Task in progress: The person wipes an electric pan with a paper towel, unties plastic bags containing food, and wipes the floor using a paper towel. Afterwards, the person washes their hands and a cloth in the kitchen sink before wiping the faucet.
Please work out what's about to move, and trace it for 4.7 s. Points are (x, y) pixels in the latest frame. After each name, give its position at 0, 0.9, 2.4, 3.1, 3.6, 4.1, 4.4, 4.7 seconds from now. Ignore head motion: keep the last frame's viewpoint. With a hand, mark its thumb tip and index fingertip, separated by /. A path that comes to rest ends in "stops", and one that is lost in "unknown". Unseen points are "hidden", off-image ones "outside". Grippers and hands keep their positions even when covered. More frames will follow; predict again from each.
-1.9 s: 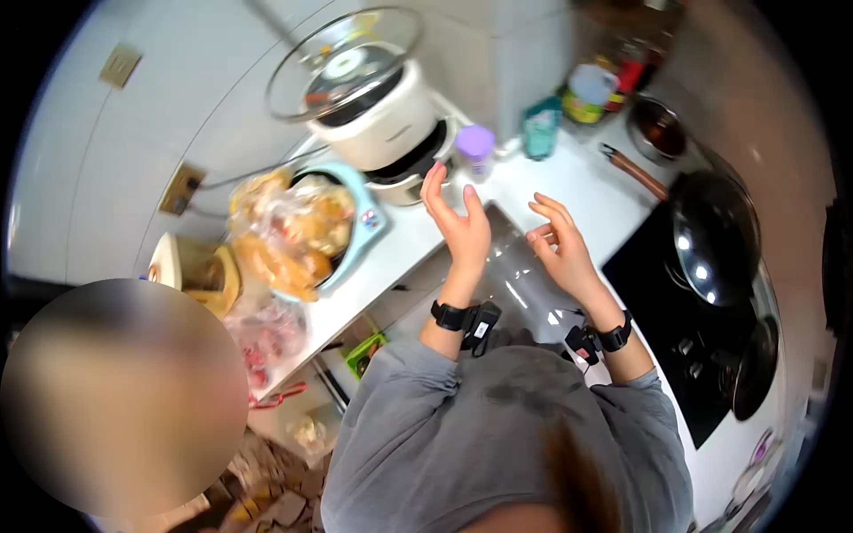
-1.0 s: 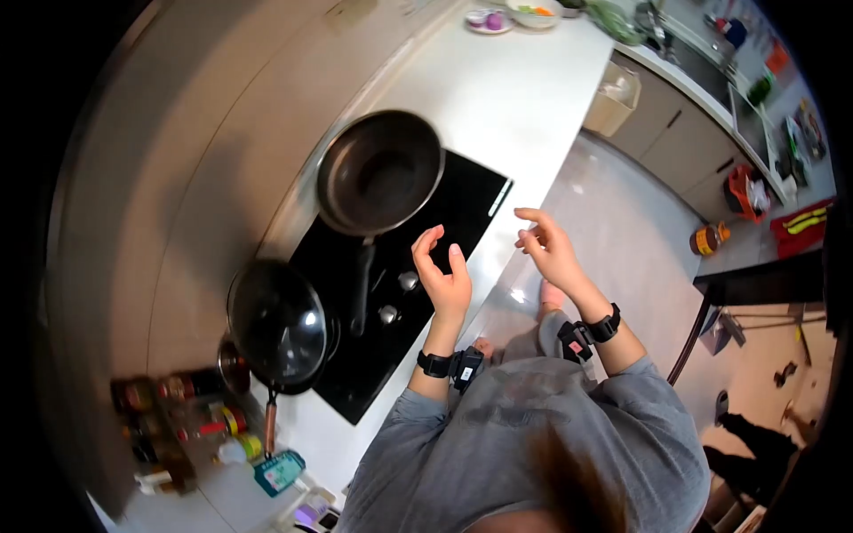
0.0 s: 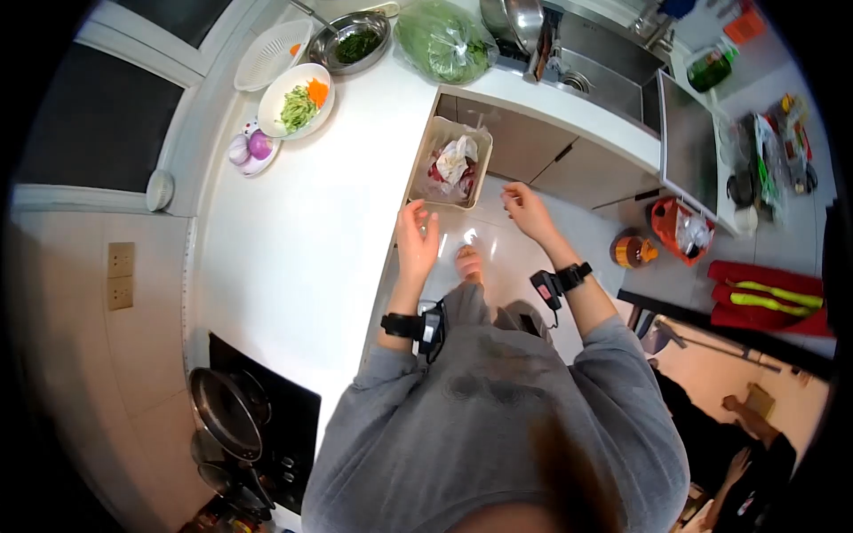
left hand: (431, 218)/(420, 204) (453, 175)/(445, 172) (435, 188)/(445, 190) (438, 186)/(437, 175) (453, 158)/(445, 162) (450, 165)/(440, 169) (444, 166)/(440, 167) (450, 170)/(442, 158)
right hand: (512, 194)/(512, 186) (464, 150)/(456, 143) (471, 166)/(460, 153) (480, 159)/(477, 152) (467, 159)/(460, 155) (464, 165)/(455, 151) (464, 171)/(454, 160) (463, 164)/(451, 156)

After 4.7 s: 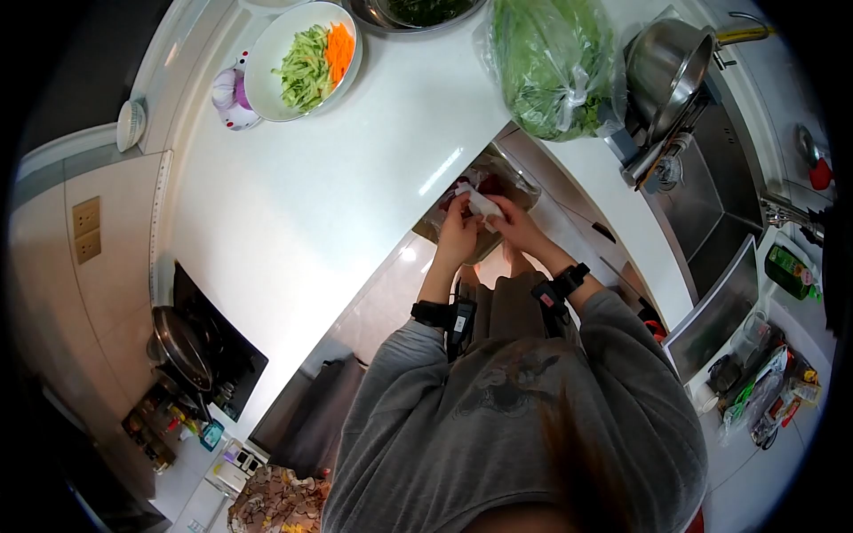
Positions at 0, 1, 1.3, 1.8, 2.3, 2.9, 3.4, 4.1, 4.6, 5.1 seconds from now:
white paper towel: (480, 204) (494, 217) (496, 214) (527, 230) (483, 225) (554, 256) (539, 209) (494, 179) (480, 170) (460, 185)
left hand: (471, 213)/(470, 190) (484, 214)/(485, 201) (490, 242)/(497, 216) (442, 224)/(478, 206) (449, 243)/(491, 225) (444, 276)/(444, 291) (469, 209)/(467, 218) (458, 195)/(457, 203) (452, 198)/(452, 207) (445, 203)/(444, 211)
right hand: (489, 215)/(483, 192) (499, 211)/(504, 204) (503, 214)/(505, 207) (527, 231)/(533, 219) (492, 230)/(484, 225) (551, 256)/(553, 251) (539, 208)/(543, 202) (494, 182)/(494, 175) (482, 172)/(481, 165) (464, 188)/(460, 184)

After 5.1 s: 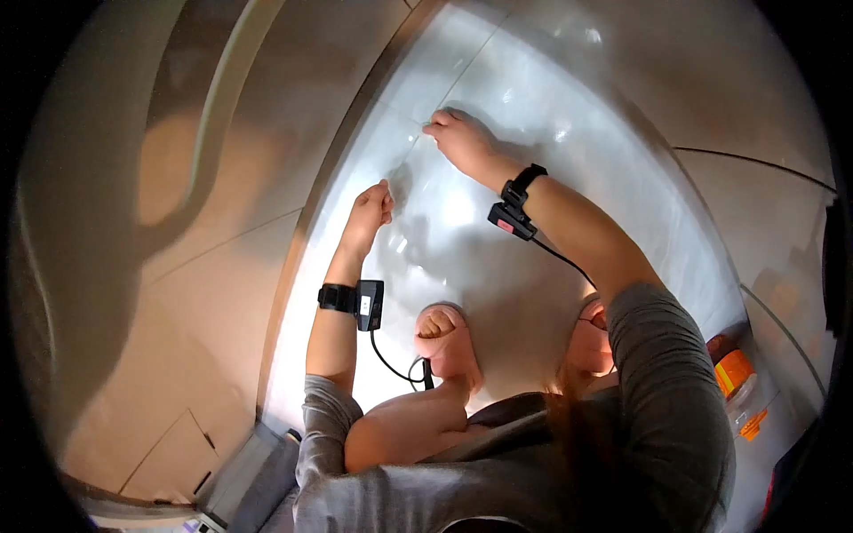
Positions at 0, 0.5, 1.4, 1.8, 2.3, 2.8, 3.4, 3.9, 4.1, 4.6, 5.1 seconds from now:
white paper towel: (429, 129) (437, 108) (361, 139) (394, 110) (445, 73) (399, 159) (642, 97) (476, 151) (653, 174) (534, 149) (636, 94)
left hand: (384, 177)/(385, 199) (357, 215)/(361, 230) (353, 203)/(357, 221) (351, 183)/(357, 203) (354, 195)/(360, 212) (351, 193)/(359, 211) (362, 183)/(364, 205) (394, 173)/(392, 199) (402, 174)/(396, 199) (413, 175)/(407, 199) (389, 176)/(388, 200)
right hand: (441, 134)/(428, 125) (438, 109)/(435, 98) (369, 136)/(368, 137) (450, 126)/(450, 128) (453, 75)/(437, 69) (404, 159)/(388, 151) (645, 92)/(652, 81) (489, 159)/(483, 139) (654, 177)/(663, 163) (534, 151)/(538, 134) (637, 93)/(642, 76)

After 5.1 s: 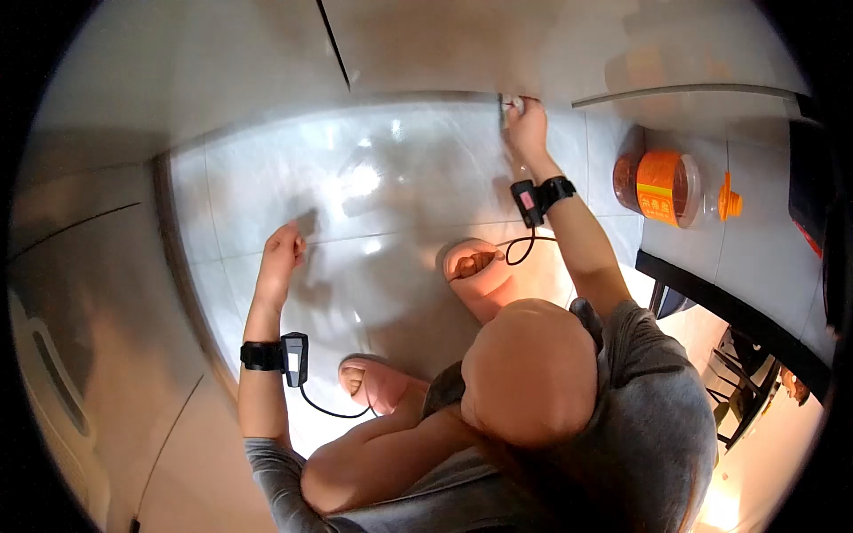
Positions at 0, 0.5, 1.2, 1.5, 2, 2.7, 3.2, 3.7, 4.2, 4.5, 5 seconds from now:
white paper towel: (512, 105) (492, 110) (573, 172) (576, 200) (557, 134) (481, 108) (461, 109) (426, 138) (373, 184) (282, 240) (279, 235)
left hand: (293, 219)/(295, 243) (304, 211)/(305, 238) (316, 208)/(314, 235) (354, 195)/(345, 222) (363, 192)/(356, 217) (356, 189)/(352, 219) (302, 226)/(303, 251) (250, 247)/(255, 270) (250, 241)/(257, 263) (232, 253)/(245, 269) (228, 265)/(238, 281)
right hand: (513, 104)/(515, 88) (492, 105)/(488, 94) (574, 171)/(578, 163) (575, 204)/(574, 192) (555, 131)/(557, 123) (488, 106)/(481, 99) (469, 108)/(462, 104) (434, 145)/(426, 133) (378, 185)/(373, 172) (284, 239)/(277, 231) (280, 213)/(271, 215)

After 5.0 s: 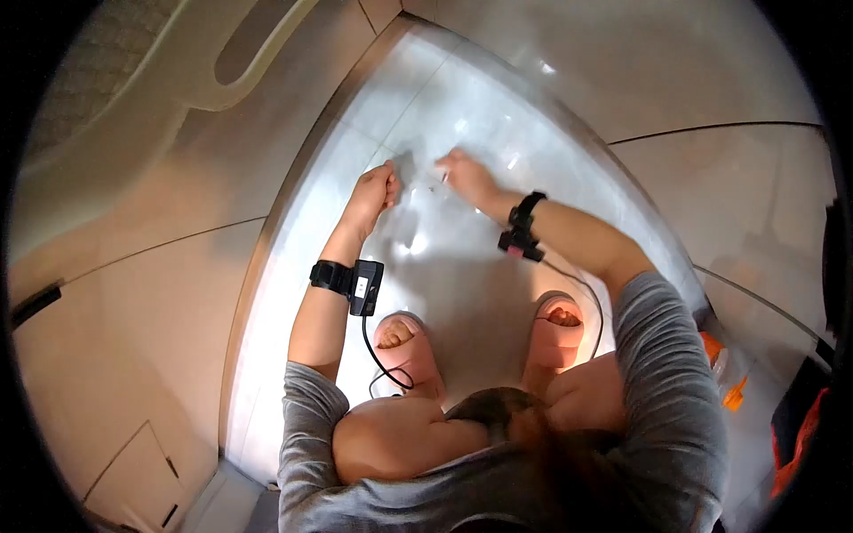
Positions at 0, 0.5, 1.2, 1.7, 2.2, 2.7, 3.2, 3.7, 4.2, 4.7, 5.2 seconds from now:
white paper towel: (440, 173) (560, 230) (438, 183) (448, 202) (493, 199) (394, 190) (479, 171) (568, 178) (596, 205) (582, 142) (450, 45)
left hand: (391, 159)/(389, 179) (392, 156)/(390, 175) (389, 161)/(390, 180) (387, 161)/(390, 182) (399, 158)/(399, 180) (369, 164)/(371, 185) (377, 161)/(378, 182) (416, 152)/(413, 177) (396, 181)/(385, 198) (390, 188)/(380, 204) (383, 161)/(377, 183)
right hand: (457, 159)/(446, 153) (565, 230)/(568, 222) (435, 175)/(436, 172) (457, 212)/(451, 208) (491, 197)/(491, 186) (404, 187)/(403, 184) (482, 180)/(474, 177) (561, 170)/(560, 155) (587, 214)/(586, 196) (578, 151)/(584, 136) (480, 64)/(488, 41)

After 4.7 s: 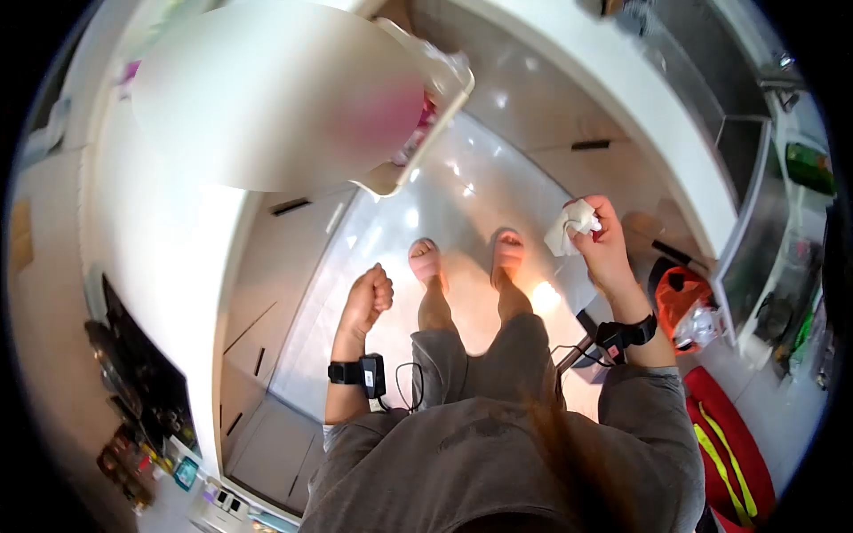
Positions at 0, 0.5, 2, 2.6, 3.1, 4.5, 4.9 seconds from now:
white paper towel: (570, 227) (408, 99) hidden hidden hidden hidden hidden
left hand: (378, 261)/(371, 282) (364, 257)/(363, 283) (698, 84)/(700, 97) (690, 94)/(683, 97) (654, 67)/(666, 80) (645, 104)/(640, 97) (677, 94)/(662, 79)
right hand: (567, 225)/(576, 204) (449, 120)/(454, 84) (764, 118)/(755, 128) (756, 134)/(741, 135) (684, 82)/(674, 75) (763, 121)/(760, 131) (764, 118)/(764, 122)

